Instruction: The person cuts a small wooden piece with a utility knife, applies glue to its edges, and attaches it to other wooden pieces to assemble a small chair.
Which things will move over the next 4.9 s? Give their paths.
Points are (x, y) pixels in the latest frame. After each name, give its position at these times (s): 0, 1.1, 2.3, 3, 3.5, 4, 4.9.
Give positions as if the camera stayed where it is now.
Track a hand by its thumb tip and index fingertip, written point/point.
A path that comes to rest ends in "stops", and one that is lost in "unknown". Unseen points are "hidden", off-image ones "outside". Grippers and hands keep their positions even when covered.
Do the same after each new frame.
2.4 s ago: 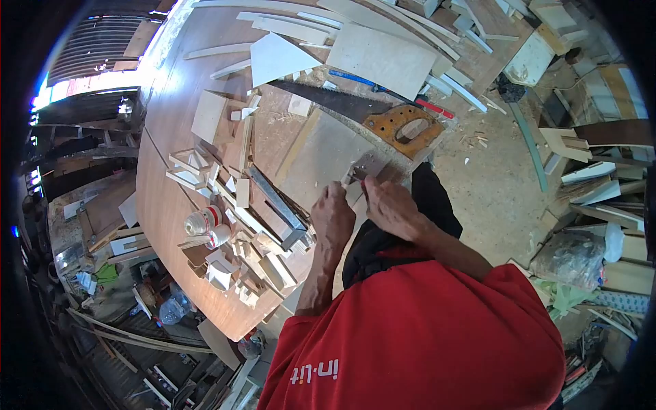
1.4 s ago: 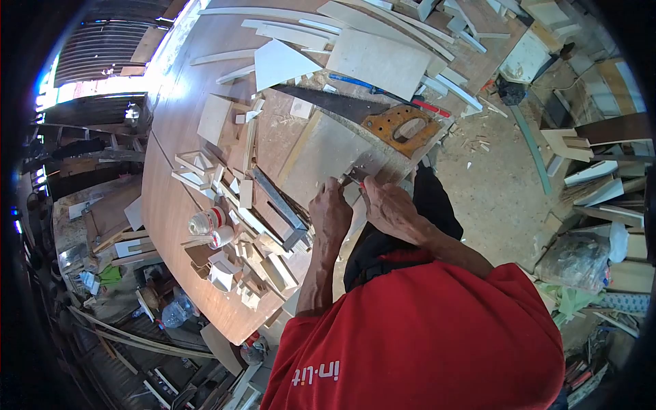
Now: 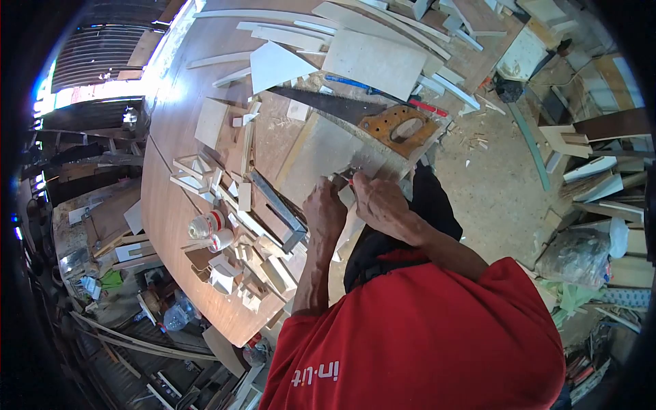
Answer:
small flat wooden piece: (346, 194) (345, 192) (306, 173) (307, 181) (302, 187) (316, 180) (357, 119)
red utility knife: (352, 182) (350, 174) (337, 157) (313, 175) (309, 159) (330, 176) (330, 176)
long sanding block: (480, 14) (480, 14) (480, 14) (480, 14) (480, 14) (480, 14) (446, 48)
left hand: (334, 185)/(332, 185) (332, 185)/(328, 187) (299, 173)/(292, 167) (295, 174)/(288, 162) (291, 185)/(285, 176) (302, 176)/(295, 165) (339, 112)/(323, 107)
right hand: (358, 190)/(363, 184) (352, 176)/(363, 178) (327, 160)/(330, 160) (312, 172)/(317, 166) (313, 156)/(316, 147) (373, 78)/(377, 51) (453, 80)/(440, 45)

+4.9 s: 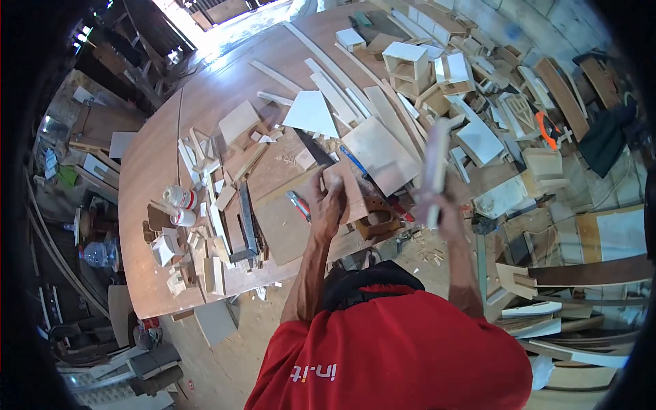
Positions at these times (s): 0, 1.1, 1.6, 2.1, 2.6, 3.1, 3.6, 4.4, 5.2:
small flat wooden piece: (345, 192) (296, 180) (290, 188) (297, 181) (312, 174) (327, 173) (346, 183) (369, 182) (348, 177)
long sanding block: (436, 172) (312, 178) (308, 184) (310, 199) (321, 192) (340, 183) (366, 166) (388, 146) (415, 149)
left hand: (336, 180)/(328, 170) (294, 169)/(282, 150) (288, 175)/(273, 158) (299, 170)/(290, 156) (314, 160)/(306, 149) (328, 158)/(319, 148) (349, 170)/(342, 156) (372, 169)/(370, 153) (337, 164)/(351, 150)
right hand: (427, 196)/(435, 167) (315, 175)/(313, 178) (313, 181)/(308, 176) (317, 191)/(312, 194) (329, 182)/(329, 168) (344, 177)/(345, 161) (363, 169)/(358, 160) (387, 141)/(379, 151) (391, 154)/(384, 131)

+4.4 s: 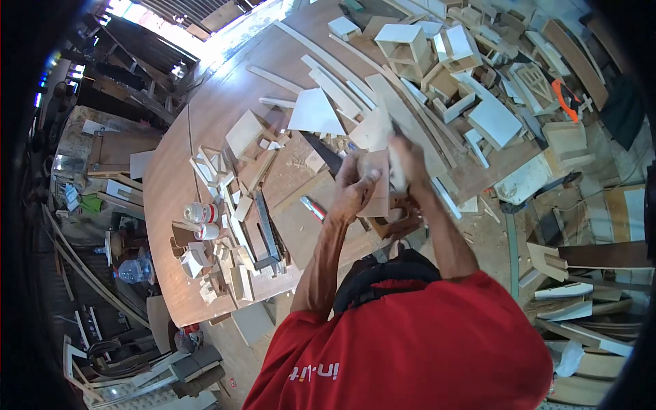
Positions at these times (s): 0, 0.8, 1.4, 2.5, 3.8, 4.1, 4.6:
small flat wooden piece: (374, 184) (352, 182) (301, 194) (282, 204) (289, 170) (288, 166) (302, 182)
long sanding block: (391, 143) (415, 148) (387, 155) (423, 147) (278, 204) (274, 203) (306, 139)
left hand: (376, 171)/(373, 154) (339, 170)/(352, 153) (299, 183)/(313, 177) (280, 190)/(289, 184) (270, 157)/(284, 154) (269, 154)/(280, 151) (287, 162)/(300, 155)
right hand: (390, 138)/(385, 147) (393, 153)/(382, 129) (318, 183)/(288, 171) (410, 150)/(439, 136) (288, 193)/(295, 181) (285, 192)/(293, 174) (309, 128)/(324, 114)

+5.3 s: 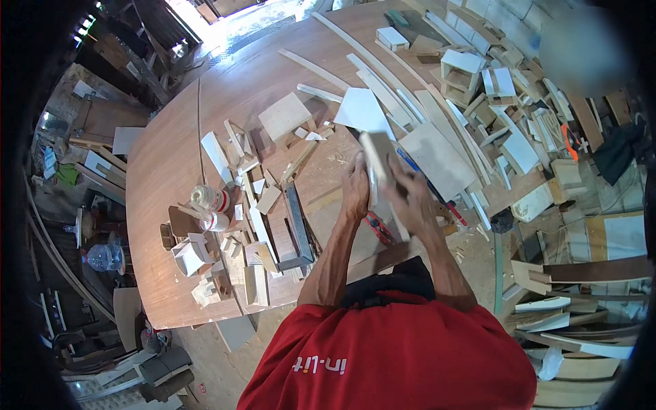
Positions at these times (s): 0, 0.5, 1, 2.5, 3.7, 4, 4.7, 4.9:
small flat wooden piece: (372, 186) (348, 186) (347, 187) (329, 219) (240, 265) (225, 271) (210, 250) (210, 247)
long sanding block: (385, 184) (465, 162) (470, 166) (465, 168) stops
thin wooden glue stick: (193, 212) (193, 212) (193, 212) (193, 212) (193, 212) (194, 215) (199, 218) (212, 227)
left hand: (361, 153)/(374, 155) (359, 182)/(366, 172) (356, 177)/(363, 170) (320, 212)/(326, 201) (235, 265)/(231, 257) (218, 269)/(217, 261) (201, 250)/(207, 241) (204, 245)/(209, 242)
right hand: (383, 187)/(393, 160) (452, 166)/(467, 151) (440, 162)/(451, 146) (343, 186)/(341, 202) (235, 214)/(237, 191) (198, 218)/(201, 201) (213, 202)/(218, 209) (236, 214)/(235, 215)

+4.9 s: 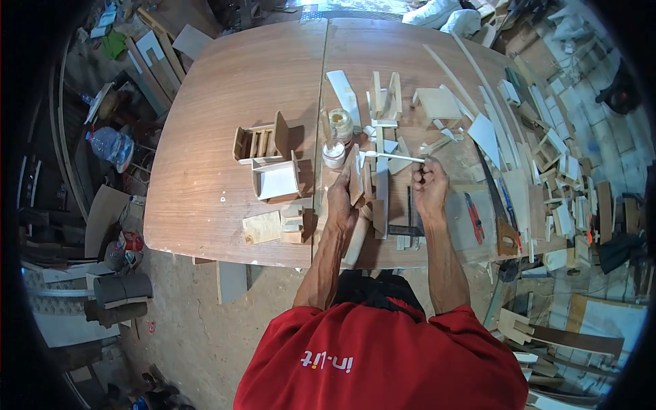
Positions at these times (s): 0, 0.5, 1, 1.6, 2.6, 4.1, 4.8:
small flat wooden piece: (356, 176) (377, 183) (356, 184) (343, 191) (337, 194) (343, 192) (376, 177)
thin wooden glue stick: (396, 157) (417, 168) (395, 136) (338, 120) (336, 133) (355, 96) (433, 153)
left hand: (346, 170)/(358, 170) (370, 174)/(381, 176) (348, 183)/(358, 187) (335, 189)/(343, 193) (327, 189)/(337, 192) (334, 187)/(344, 187) (370, 167)/(380, 169)
right hand: (430, 159)/(423, 159) (440, 175)/(435, 168) (419, 139)/(411, 143) (348, 102)/(354, 102) (340, 113)/(342, 112) (371, 84)/(376, 85) (453, 179)/(449, 176)

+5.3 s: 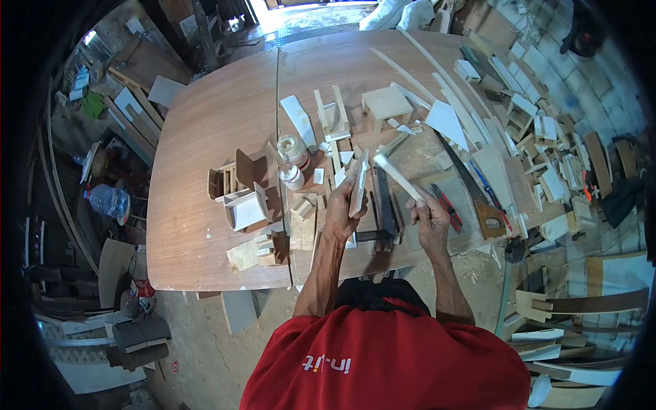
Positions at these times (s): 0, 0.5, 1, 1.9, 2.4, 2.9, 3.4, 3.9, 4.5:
small flat wooden piece: (359, 183) (375, 185) (385, 187) (384, 180) (392, 187) (388, 183) (382, 179) (373, 180) (369, 178)
thin wooden glue stick: (399, 178) (410, 181) (424, 170) (412, 195) (428, 170) (414, 195) (410, 206) (412, 176) (403, 185)
left hand: (350, 177)/(360, 181) (368, 179)/(382, 180) (377, 180)/(387, 187) (377, 178)/(386, 176) (385, 183)/(394, 179) (382, 180)/(391, 173) (374, 175)/(384, 175) (372, 178)/(388, 178) (363, 175)/(381, 175)
right hand: (420, 200)/(413, 185) (429, 202)/(426, 189) (443, 191)/(437, 179) (434, 211)/(429, 199) (444, 188)/(440, 177) (435, 208)/(429, 198) (435, 215)/(428, 206) (434, 193)/(429, 185) (429, 195)/(423, 192)

